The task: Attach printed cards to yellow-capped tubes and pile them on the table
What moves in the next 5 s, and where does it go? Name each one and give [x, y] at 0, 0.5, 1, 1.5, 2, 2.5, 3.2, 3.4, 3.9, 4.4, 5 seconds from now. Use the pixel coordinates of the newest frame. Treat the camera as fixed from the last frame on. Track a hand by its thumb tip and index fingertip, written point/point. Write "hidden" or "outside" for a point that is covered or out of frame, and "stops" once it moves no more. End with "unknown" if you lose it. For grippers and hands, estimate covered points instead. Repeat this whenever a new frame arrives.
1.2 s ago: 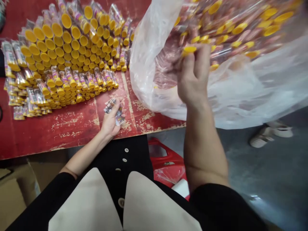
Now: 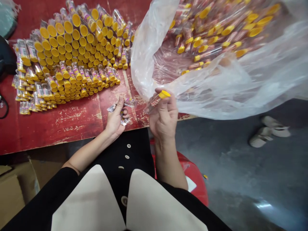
bunch of printed cards: [118, 113] [120, 113] [116, 109] [111, 107] [101, 90] [107, 102] [123, 99] [121, 95] [117, 99] [116, 94] [123, 100]
yellow-capped clear tube: [157, 100] [149, 106] [138, 112] [121, 100] [110, 82] hidden hidden hidden hidden hidden hidden
yellow-capped clear tube: hidden hidden hidden hidden hidden hidden [145, 94] [147, 94] [145, 98] hidden [158, 103]
left hand: [126, 95]/[122, 106] [127, 95]/[124, 107] [129, 98]/[126, 106] [124, 96]/[121, 102] [112, 78]/[109, 84] [109, 94]/[110, 93] [132, 83]/[129, 89] [131, 84]/[123, 92] [131, 86]/[124, 93] [127, 87]/[118, 92] [138, 85]/[130, 98]
right hand: [162, 98]/[155, 91] [154, 111]/[160, 99] [143, 121]/[143, 111] [128, 107]/[125, 101] [116, 87]/[112, 82] unknown

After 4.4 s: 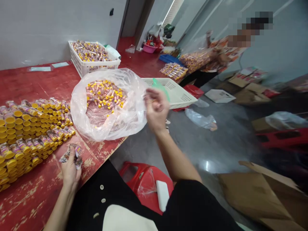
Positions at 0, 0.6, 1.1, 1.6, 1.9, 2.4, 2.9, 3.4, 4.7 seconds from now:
bunch of printed cards: [72, 155] [78, 157] [80, 157] [79, 158] [79, 156] [73, 158] [62, 166] [76, 157] [80, 158]
yellow-capped clear tube: [154, 103] [100, 149] [99, 151] [93, 151] [90, 150] [81, 150] hidden hidden hidden
left hand: [77, 148]/[73, 151] [83, 144]/[83, 152] [78, 142]/[80, 149] [81, 145]/[83, 150] [87, 147]/[84, 145] [81, 149]/[77, 144] [64, 153]/[61, 152] [81, 148]/[78, 149] [84, 143]/[83, 147]
right hand: [143, 100]/[144, 92] [89, 145]/[93, 149] [100, 155]/[98, 148] [101, 157]/[96, 147] [98, 156]/[94, 147] [88, 153]/[86, 149] [78, 127]/[74, 123] [108, 106]/[105, 105] [103, 142]/[97, 141]

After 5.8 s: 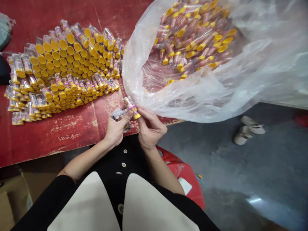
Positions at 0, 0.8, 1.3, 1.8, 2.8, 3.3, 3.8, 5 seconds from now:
bunch of printed cards: [119, 117] [99, 115] [113, 107] [114, 105] [113, 110] [116, 113] [114, 114] [112, 117]
yellow-capped clear tube: [132, 108] [101, 79] hidden hidden hidden hidden hidden hidden
yellow-capped clear tube: hidden hidden hidden [142, 106] [141, 121] [142, 122] [145, 123] [130, 122]
left hand: [134, 111]/[129, 108] [102, 107]/[100, 105] [122, 98]/[116, 97] [128, 98]/[120, 96] [123, 103]/[120, 104] [133, 112]/[121, 100] [123, 104]/[118, 100] [125, 110]/[121, 104]
right hand: [136, 117]/[137, 110] [105, 79]/[100, 73] [177, 58]/[184, 49] [129, 102]/[132, 102] [137, 125]/[142, 104] [137, 125]/[148, 102] [139, 123]/[144, 115] [135, 132]/[133, 119]

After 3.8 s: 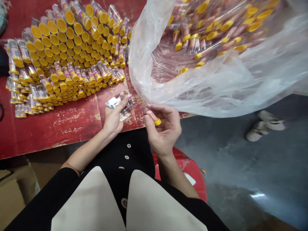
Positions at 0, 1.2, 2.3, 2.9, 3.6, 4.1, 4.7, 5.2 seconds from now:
bunch of printed cards: [118, 107] [116, 110] [103, 103] [111, 108] [116, 99] [113, 104] [115, 109] [116, 108]
yellow-capped clear tube: [153, 116] [135, 116] [105, 72] hidden hidden hidden hidden hidden
yellow-capped clear tube: hidden hidden hidden hidden [139, 91] [137, 103] [149, 101] [145, 103]
left hand: [128, 96]/[123, 92] [130, 102]/[126, 96] [103, 92]/[102, 86] [119, 100]/[115, 96] [125, 88]/[117, 87] [121, 94]/[116, 104] [125, 97]/[118, 108] [129, 96]/[121, 106]
right hand: [146, 117]/[152, 107] [141, 127]/[139, 112] [112, 80]/[109, 75] [166, 44]/[176, 39] [124, 89]/[126, 91] [129, 97]/[129, 102] [134, 97]/[137, 97] [139, 98]/[134, 95]

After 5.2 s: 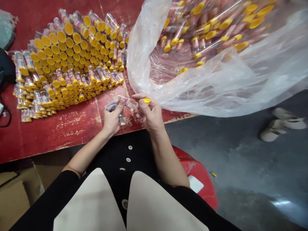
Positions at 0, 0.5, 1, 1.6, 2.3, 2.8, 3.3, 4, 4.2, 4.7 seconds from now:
bunch of printed cards: [115, 110] [113, 112] [107, 113] [111, 117] [112, 115] [114, 115] [119, 118] [99, 103] [98, 109] [107, 108]
yellow-capped clear tube: [142, 105] [144, 103] [146, 108] [143, 115] [153, 112] [141, 115] [131, 115] [103, 79] [85, 73] hidden
left hand: [126, 99]/[120, 109] [131, 117]/[125, 111] [115, 103]/[114, 108] [119, 109]/[118, 110] [120, 108]/[120, 112] [119, 105]/[120, 111] [129, 109]/[126, 117] [99, 87]/[105, 94] [92, 94]/[100, 98] [102, 90]/[111, 95]
right hand: [136, 101]/[131, 97] [129, 106]/[131, 102] [151, 101]/[146, 100] [130, 114]/[132, 114] [160, 111]/[154, 102] [146, 124]/[150, 115] [137, 123]/[135, 113] [108, 84]/[106, 79] [97, 73]/[94, 68] unknown

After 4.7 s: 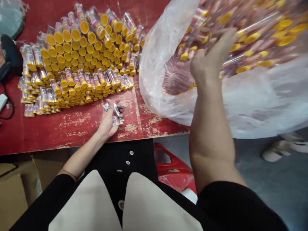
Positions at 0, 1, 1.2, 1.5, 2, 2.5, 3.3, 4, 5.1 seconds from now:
bunch of printed cards: [114, 114] [118, 118] [116, 119] [116, 120] [120, 123] [119, 124] [119, 123] [104, 113] [131, 123]
yellow-capped clear tube: hidden [146, 119] [146, 115] [147, 115] [142, 128] [141, 124] [132, 120] [99, 78] hidden
left hand: [111, 95]/[120, 101] [133, 113]/[126, 115] [130, 109]/[124, 114] [126, 104]/[122, 111] [128, 106]/[127, 114] [128, 108]/[126, 114] [132, 114]/[129, 119] [95, 94]/[106, 98] [131, 121]/[129, 115]

